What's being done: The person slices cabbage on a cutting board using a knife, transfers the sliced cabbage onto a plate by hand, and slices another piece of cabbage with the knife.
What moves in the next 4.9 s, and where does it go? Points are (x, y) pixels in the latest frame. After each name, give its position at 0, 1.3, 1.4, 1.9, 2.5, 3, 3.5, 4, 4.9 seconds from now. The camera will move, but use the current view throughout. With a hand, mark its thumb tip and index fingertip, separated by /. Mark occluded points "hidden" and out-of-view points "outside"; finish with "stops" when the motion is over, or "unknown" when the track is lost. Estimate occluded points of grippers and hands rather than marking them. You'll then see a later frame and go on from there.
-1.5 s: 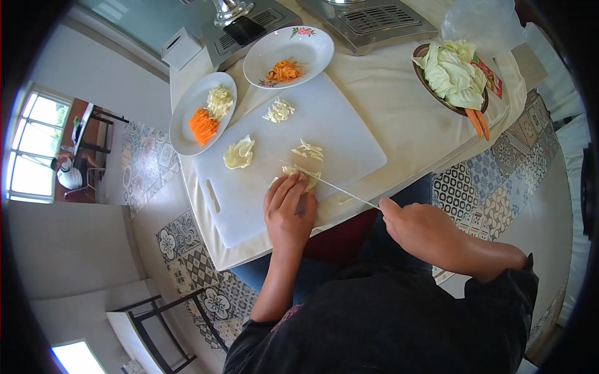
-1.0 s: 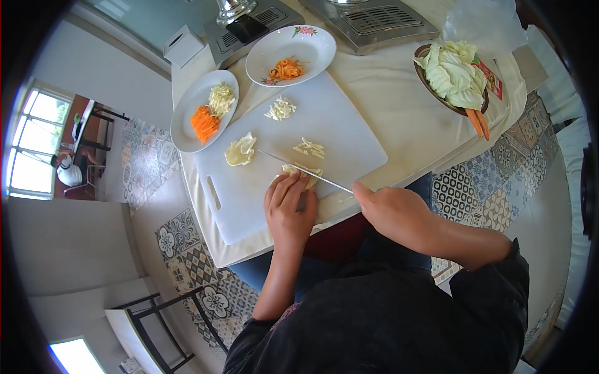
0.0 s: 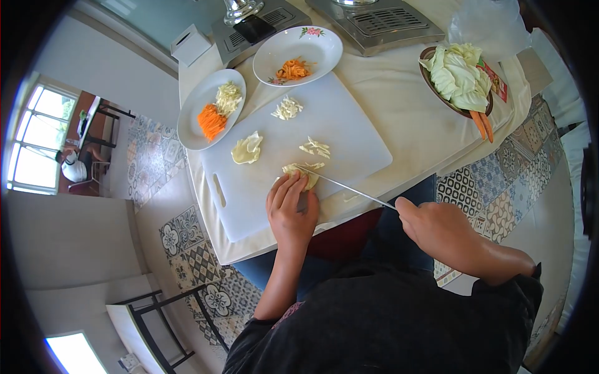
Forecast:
white-handled kitchen knife: (360, 194) (346, 161) (345, 170) (336, 178) (343, 176) (343, 167) (345, 170) (338, 183) (332, 179)
left hand: (307, 192)/(303, 178) (305, 183)/(310, 172) (306, 183)/(311, 172) (306, 183)/(311, 173) (299, 187)/(304, 176) (285, 181)/(286, 173) (289, 169)/(287, 160) (309, 190)/(306, 174) (307, 189)/(305, 175)
right hand: (408, 219)/(411, 213) (383, 190)/(390, 182) (383, 198)/(391, 190) (381, 206)/(387, 197) (380, 205)/(389, 197) (383, 199)/(389, 191) (382, 203)/(391, 194) (372, 212)/(380, 206) (373, 207)/(376, 199)

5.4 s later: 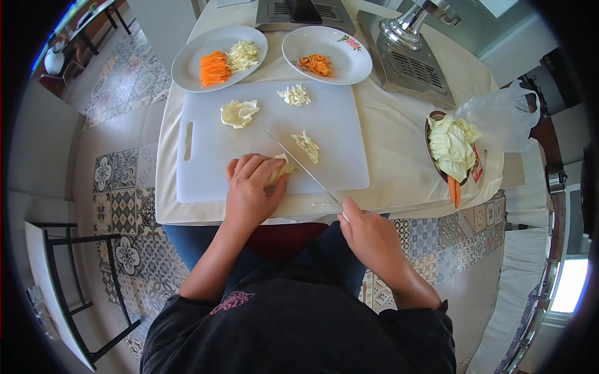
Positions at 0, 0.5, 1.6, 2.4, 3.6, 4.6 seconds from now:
right hand: (343, 218)/(350, 213) (341, 210)/(351, 203) (335, 214)/(346, 207) (331, 223)/(339, 219) (340, 218)/(345, 212) (334, 217)/(335, 211)

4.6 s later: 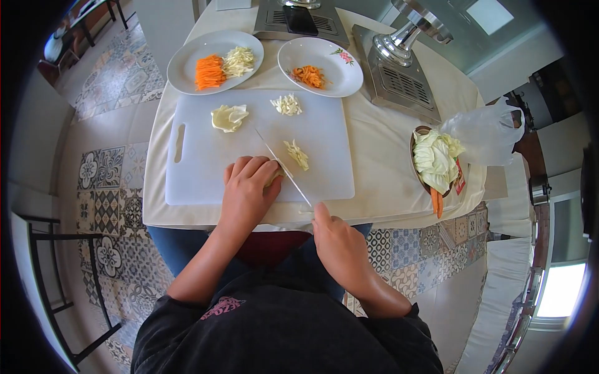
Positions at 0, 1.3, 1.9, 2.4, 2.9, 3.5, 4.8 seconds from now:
white-handled kitchen knife: (294, 183) (300, 189) (308, 179) (316, 176) (291, 186) (291, 190) (294, 192)
right hand: (320, 225)/(322, 219) (326, 230)/(332, 223) (332, 214)/(342, 208) (335, 221)/(347, 217) (311, 229)/(326, 227) (310, 234)/(323, 233) (311, 237)/(323, 230)

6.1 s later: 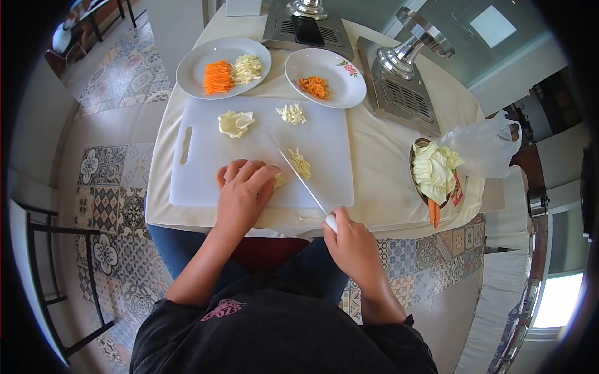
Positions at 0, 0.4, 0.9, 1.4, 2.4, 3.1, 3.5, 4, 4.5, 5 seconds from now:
white-handled kitchen knife: (306, 186) (308, 178) (287, 190) (286, 189) (288, 190) (292, 189) (298, 190) (289, 192) (289, 192) (294, 206)
right hand: (325, 224)/(338, 222) (325, 224)/(338, 222) (306, 235)/(319, 234) (306, 233)/(317, 233) (307, 227)/(318, 228) (314, 231)/(325, 226) (318, 233)/(329, 230) (309, 237)/(323, 233) (308, 236)/(321, 232) (307, 249)/(319, 245)

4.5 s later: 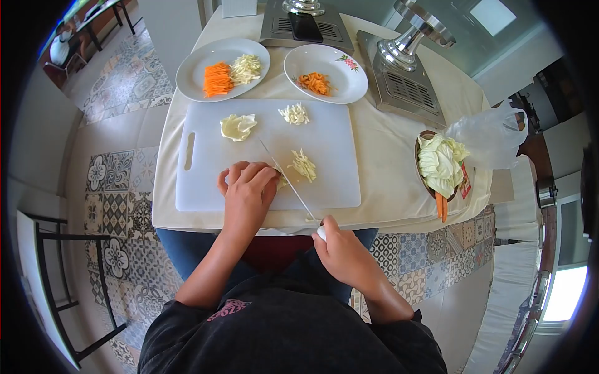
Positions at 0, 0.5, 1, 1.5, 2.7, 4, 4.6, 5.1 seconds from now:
white-handled kitchen knife: (294, 191) (300, 204) (289, 184) (311, 193) (334, 156) stops
right hand: (313, 235)/(326, 231) (313, 248)/(325, 243) (306, 226)/(319, 226) (332, 240)/(345, 237) unknown

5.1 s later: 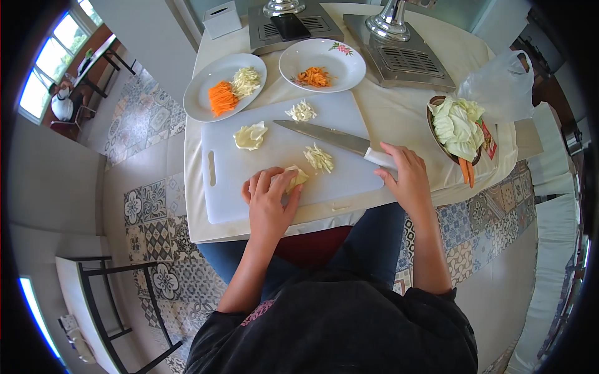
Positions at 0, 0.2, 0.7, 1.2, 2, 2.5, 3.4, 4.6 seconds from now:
white-handled kitchen knife: (348, 142) (348, 145) (349, 180) (333, 195) (321, 191) (316, 189) (316, 192) (320, 180)
right hand: (378, 170)/(384, 146) (377, 172)/(380, 149) (379, 224)/(381, 208) (366, 234)/(365, 212) (352, 234)/(348, 200) (351, 238)/(350, 201) (342, 235)/(354, 235) (340, 222)/(352, 219)

